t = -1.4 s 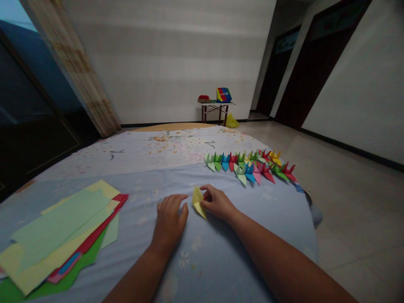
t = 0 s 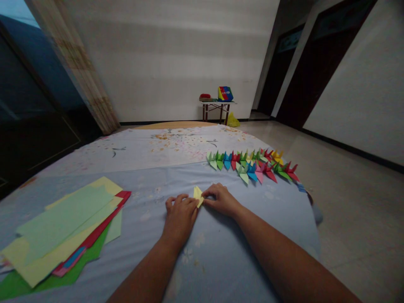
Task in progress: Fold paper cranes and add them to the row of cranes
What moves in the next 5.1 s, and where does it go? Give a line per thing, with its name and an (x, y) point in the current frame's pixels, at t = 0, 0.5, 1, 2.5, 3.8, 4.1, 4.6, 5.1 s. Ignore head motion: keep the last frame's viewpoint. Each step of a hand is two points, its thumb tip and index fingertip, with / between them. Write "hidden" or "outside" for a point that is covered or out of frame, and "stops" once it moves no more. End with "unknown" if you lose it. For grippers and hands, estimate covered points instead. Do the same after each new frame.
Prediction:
left hand: (197, 208)/(201, 204) (197, 208)/(201, 205) (196, 214)/(202, 206) (196, 217)/(203, 203) (198, 203)/(193, 196) (198, 209)/(196, 199) (206, 222)/(206, 208) (206, 223)/(208, 209)
right hand: (203, 201)/(202, 198) (206, 198)/(202, 197) (208, 203)/(202, 201) (209, 203)/(201, 199) (200, 200)/(199, 184) (203, 201)/(200, 187) (202, 199)/(201, 196) (204, 202)/(202, 197)

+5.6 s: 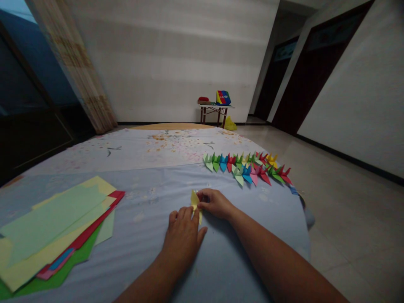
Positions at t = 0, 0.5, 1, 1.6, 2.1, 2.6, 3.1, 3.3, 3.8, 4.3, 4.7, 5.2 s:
left hand: (203, 227)/(201, 211) (194, 216)/(194, 214) (195, 215)/(199, 211) (201, 215)/(201, 207) (198, 217)/(200, 210) (199, 219)/(202, 213) (192, 213)/(196, 211) (193, 216)/(197, 214) (195, 220)/(199, 215) (191, 229)/(197, 214) stops
right hand: (200, 206)/(194, 200) (201, 206)/(196, 208) (201, 208)/(198, 205) (203, 206)/(198, 205) (203, 207)/(199, 208) (203, 206)/(199, 207) (201, 211)/(196, 209) (201, 212)/(197, 209) (202, 211)/(196, 209) (198, 211)/(194, 209) (198, 207)/(195, 207) (198, 204)/(196, 205)

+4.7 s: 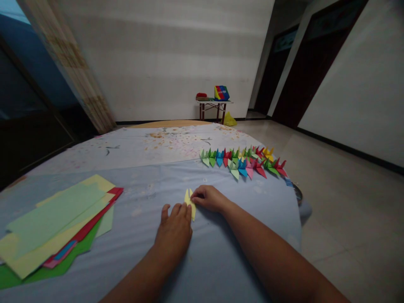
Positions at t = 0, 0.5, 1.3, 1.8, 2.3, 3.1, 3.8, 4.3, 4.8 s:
left hand: (187, 223)/(193, 208) (185, 224)/(193, 208) (184, 222)/(194, 203) (184, 222)/(194, 205) (184, 224)/(194, 210) (185, 228)/(197, 212) (189, 215)/(195, 211) (191, 220)/(197, 215) (189, 221)/(194, 208)

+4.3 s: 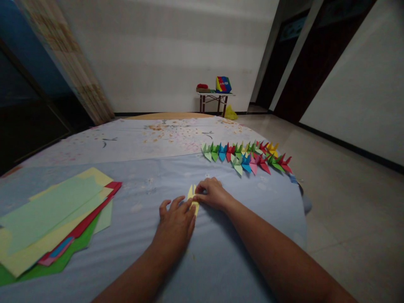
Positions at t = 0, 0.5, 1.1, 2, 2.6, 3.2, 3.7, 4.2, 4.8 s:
pale yellow paper crane: (193, 200) (194, 201) (193, 200) (185, 206) (187, 210) stops
left hand: (193, 217)/(199, 211) (192, 218)/(196, 205) (191, 210)/(195, 204) (188, 194)/(189, 195) (192, 197)/(192, 201) (194, 200)/(192, 202) (189, 195)/(189, 195) stops
right hand: (193, 198)/(197, 194) (195, 198)/(197, 193) (196, 192)/(198, 193) (190, 190)/(191, 190) (193, 192)/(192, 191) (192, 193)/(192, 195) (188, 194)/(191, 193) stops

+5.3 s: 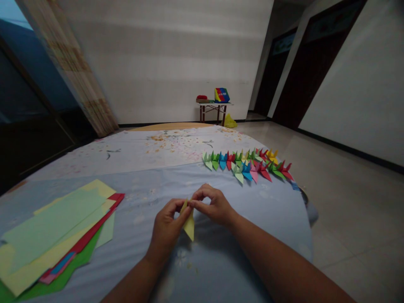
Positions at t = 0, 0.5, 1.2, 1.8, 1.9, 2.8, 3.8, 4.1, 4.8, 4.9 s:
left hand: (191, 207)/(192, 206) (193, 207)/(193, 204) (197, 210)/(197, 208) (197, 209)/(196, 208) (198, 210)/(197, 207) (195, 204)/(194, 204) (195, 204)/(195, 208) (194, 204)/(196, 208) (196, 207)/(197, 213) (196, 208)/(197, 212)

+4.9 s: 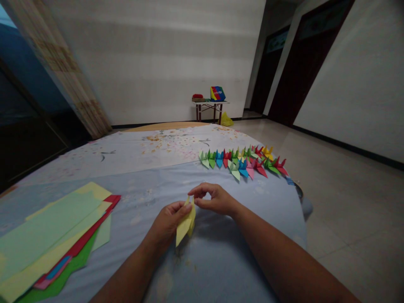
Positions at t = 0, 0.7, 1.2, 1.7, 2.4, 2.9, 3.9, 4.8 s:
left hand: (193, 206)/(194, 210) (193, 205)/(195, 203) (191, 201)/(192, 203) (188, 200)/(189, 201) stops

